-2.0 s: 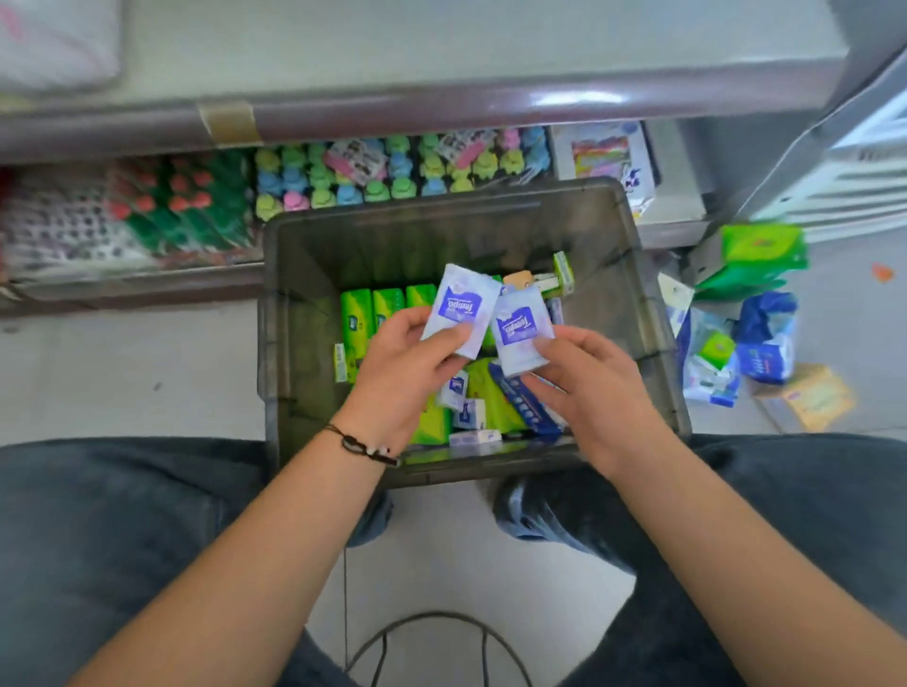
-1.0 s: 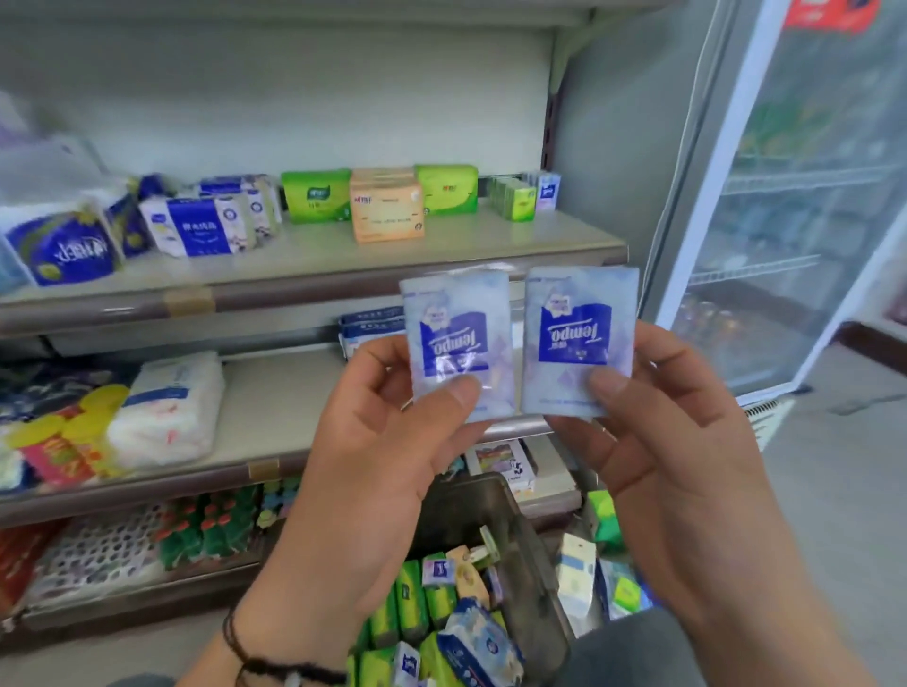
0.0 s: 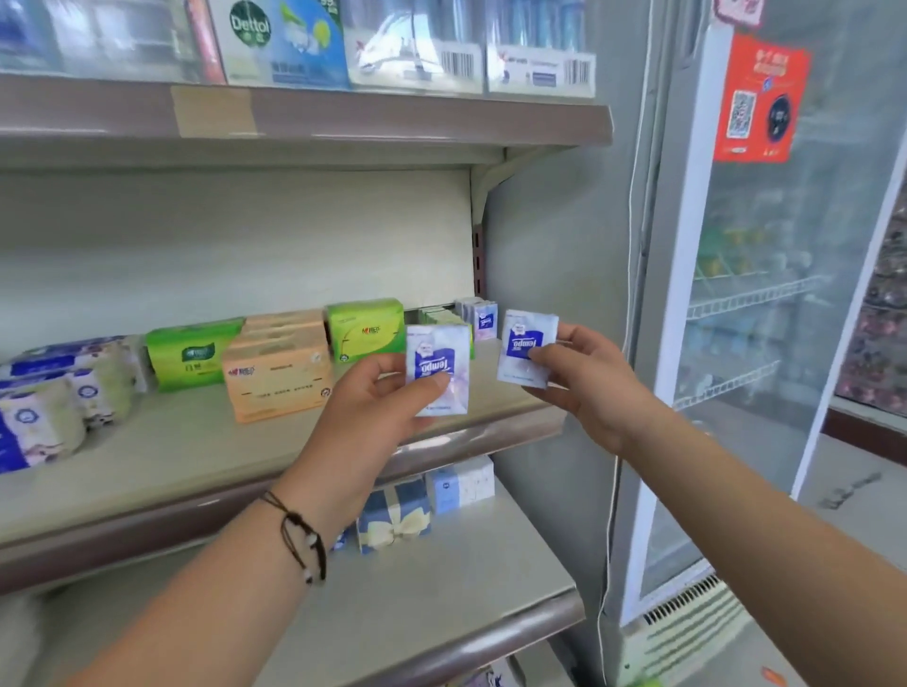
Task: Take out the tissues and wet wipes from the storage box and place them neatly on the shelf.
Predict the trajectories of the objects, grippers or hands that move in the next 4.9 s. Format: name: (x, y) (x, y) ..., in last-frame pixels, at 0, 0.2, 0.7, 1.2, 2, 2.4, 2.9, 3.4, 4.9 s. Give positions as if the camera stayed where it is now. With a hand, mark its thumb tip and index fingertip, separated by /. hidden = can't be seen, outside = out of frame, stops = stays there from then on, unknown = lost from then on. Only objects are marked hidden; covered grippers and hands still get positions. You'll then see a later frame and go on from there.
light blue Tempo pocket tissue pack: (527, 347) (509, 337) (496, 334) (491, 327) (489, 326) (492, 324) hidden hidden hidden
light blue Tempo pocket tissue pack: (438, 368) (440, 353) (456, 327) (468, 329) (458, 332) (463, 338) (474, 325) (500, 329) (493, 328)
left hand: (441, 379)/(431, 365) (445, 360)/(433, 351) (456, 330)/(450, 327) (469, 333)/(463, 330) (461, 335)/(455, 331) (465, 340)/(457, 336) (473, 333)/(467, 329) (488, 328)/(465, 309) (485, 335)/(464, 311)
right hand: (533, 356)/(529, 340) (514, 343)/(514, 328) (501, 339)/(500, 330) (498, 333)/(492, 331) (502, 331)/(500, 333) (509, 332)/(512, 332) (490, 322)/(479, 313) (506, 330)/(508, 325) (494, 338)/(505, 324)

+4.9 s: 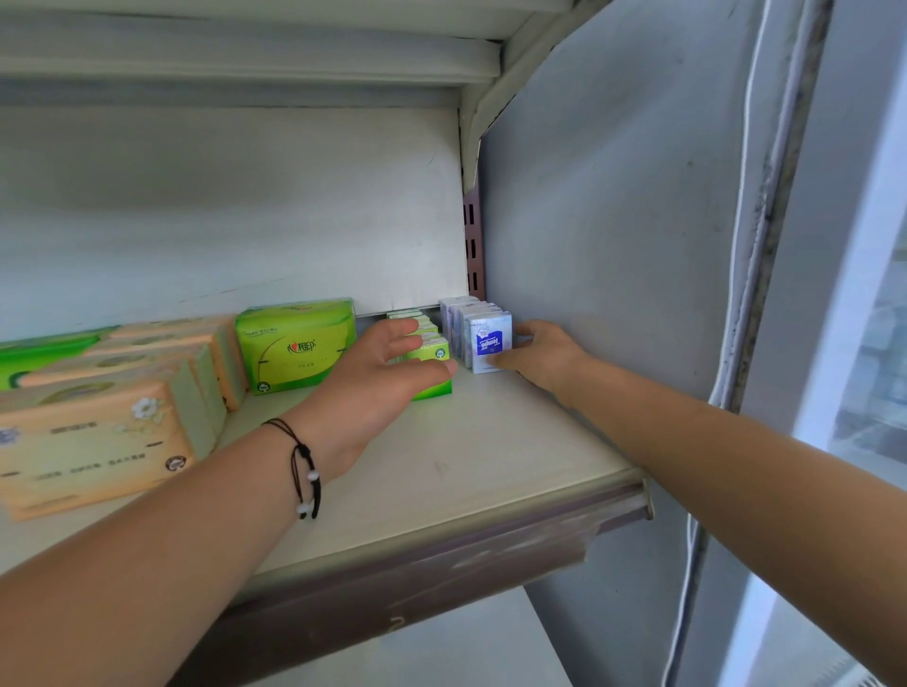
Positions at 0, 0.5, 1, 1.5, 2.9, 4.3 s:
left hand: (456, 366)/(428, 323) (412, 406)/(378, 327) unknown
right hand: (488, 361)/(509, 337) (451, 402)/(485, 339) unknown

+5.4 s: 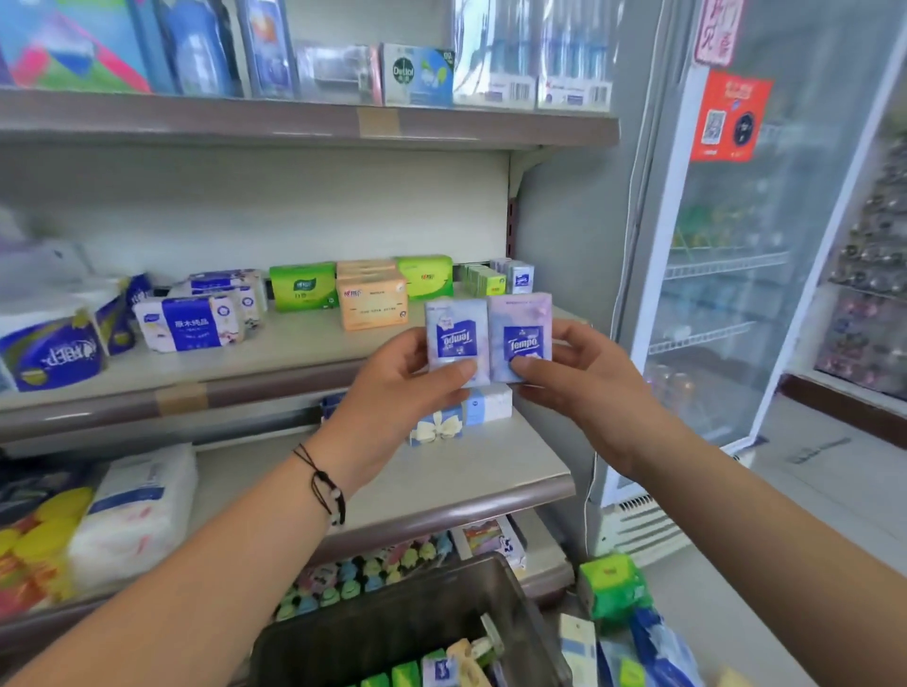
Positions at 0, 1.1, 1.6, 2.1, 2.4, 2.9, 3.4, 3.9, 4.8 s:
light blue Tempo pocket tissue pack: (458, 341) (510, 287) (508, 282) (517, 286) (520, 287) (519, 288) (518, 281) (529, 277) (532, 283)
pinkish purple Tempo pocket tissue pack: (520, 337) (541, 285) (532, 282) (530, 281) (529, 277) (530, 278) (536, 275) hidden hidden
left hand: (466, 368)/(465, 341) (513, 293)/(508, 285) (510, 289)/(508, 279) (519, 292)/(515, 284) (521, 293)/(518, 284) (522, 293)/(516, 286) (519, 286)/(519, 277) (528, 282)/(528, 272) (524, 285)/(510, 265)
right hand: (515, 362)/(518, 333) (543, 295)/(546, 291) (539, 293)/(537, 288) (536, 291)/(532, 289) (533, 290)/(528, 288) (528, 290)/(536, 291) (546, 268)/(545, 265) (533, 277)/(532, 271) (536, 291)/(533, 286)

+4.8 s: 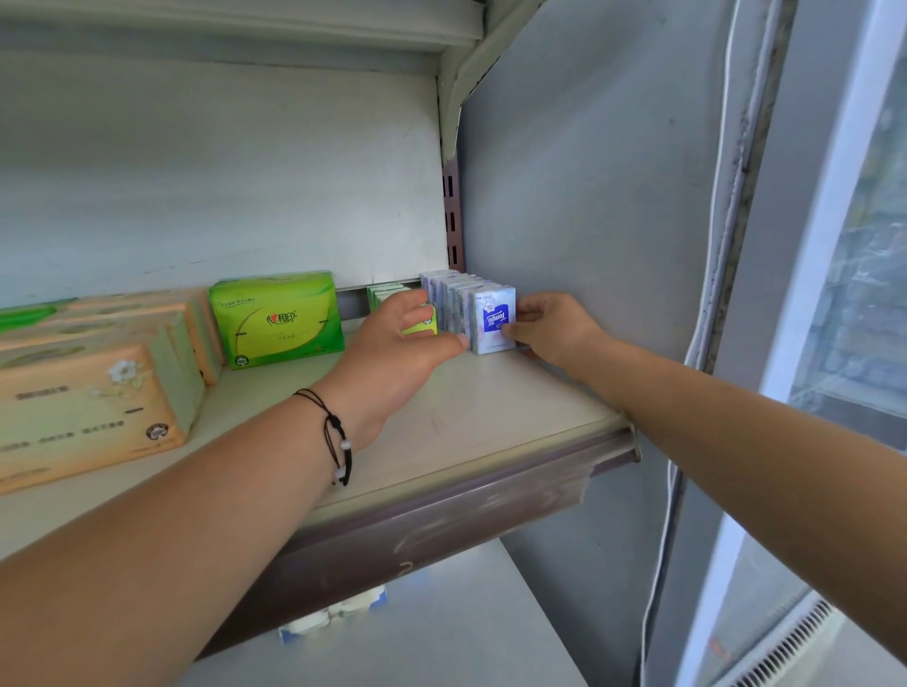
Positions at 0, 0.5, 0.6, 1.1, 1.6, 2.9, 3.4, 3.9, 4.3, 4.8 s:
left hand: (467, 336)/(436, 289) (468, 342)/(436, 293) (471, 344)/(437, 294) (459, 331)/(419, 270) (375, 569)/(387, 381) unknown
right hand: (502, 333)/(495, 324) (493, 335)/(496, 332) (490, 337)/(498, 330) (501, 336)/(525, 305) (441, 593)/(468, 456) unknown

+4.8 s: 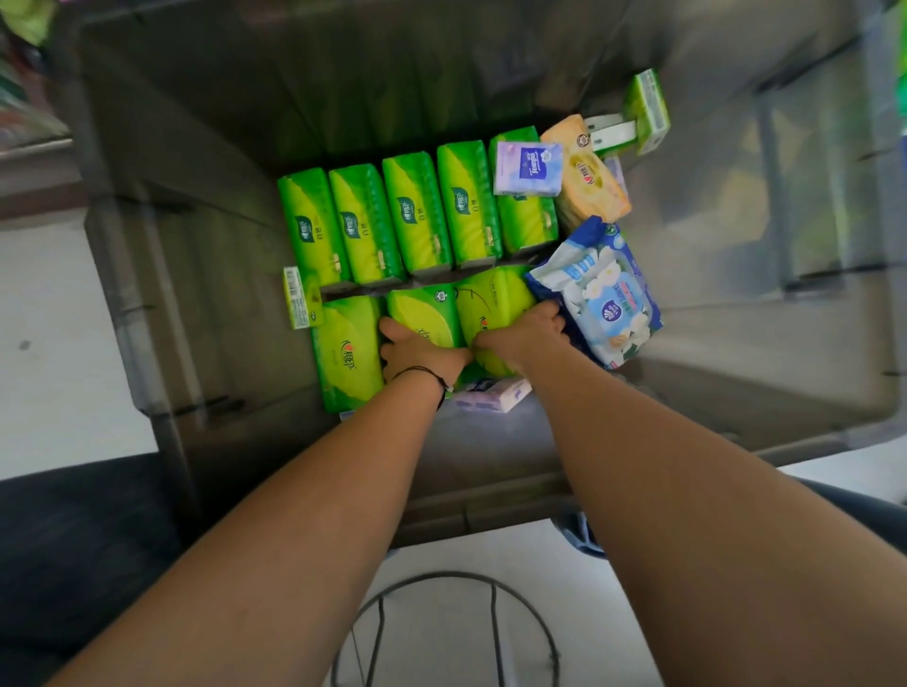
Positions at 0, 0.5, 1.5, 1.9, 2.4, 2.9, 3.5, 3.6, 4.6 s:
green soft tissue pack with heart logo: (425, 326) (391, 317) hidden hidden hidden hidden hidden hidden hidden
left hand: (474, 347)/(385, 323) (443, 341)/(348, 307) unknown
right hand: (473, 338)/(551, 307) (465, 296)/(502, 294) unknown

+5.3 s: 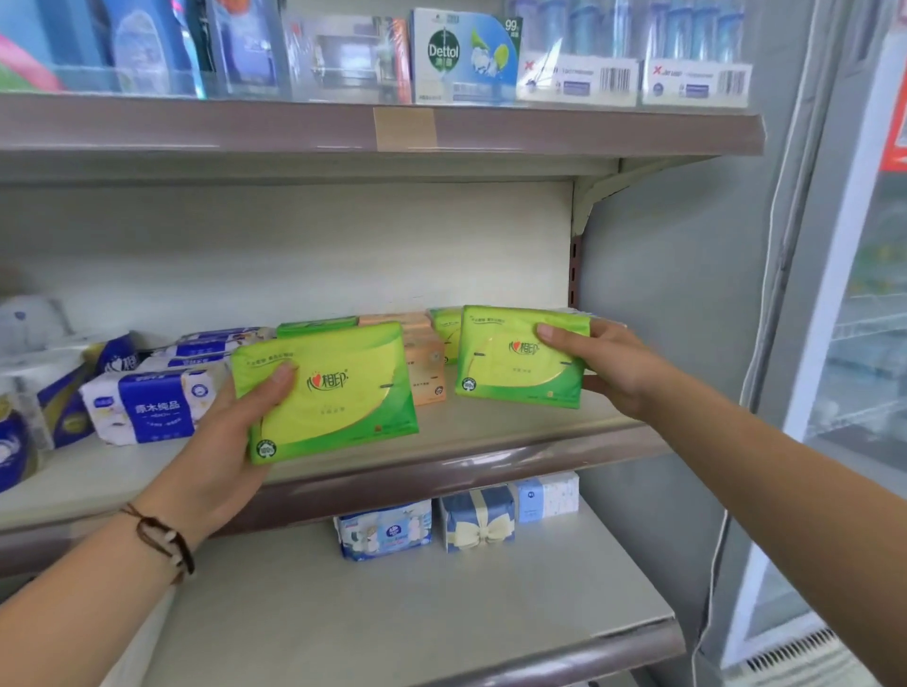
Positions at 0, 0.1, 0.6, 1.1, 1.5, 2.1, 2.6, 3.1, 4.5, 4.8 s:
green soft tissue pack with heart logo: (522, 356) (506, 355) (501, 342) (498, 339) (498, 337) (493, 338) stops
green soft tissue pack with heart logo: (325, 391) (331, 390) (353, 384) (379, 376) (388, 381) (389, 388) (400, 401) (424, 431) (492, 365) (491, 365)
left hand: (292, 376)/(313, 349) (311, 373)/(315, 350) (326, 365)/(346, 351) (350, 364)/(379, 347) (359, 369)/(385, 351) (367, 376)/(381, 357) (394, 381)/(375, 359) (394, 415)/(379, 386) (406, 363)/(381, 334) (409, 378)/(380, 341)
right hand: (538, 330)/(534, 329) (518, 332)/(518, 331) (501, 332)/(500, 328) (491, 330)/(497, 323) (487, 334)/(487, 324) (486, 332)/(487, 324) (529, 297)/(548, 282) (492, 421)/(476, 385) (511, 369)/(507, 355) (505, 366)/(508, 357)

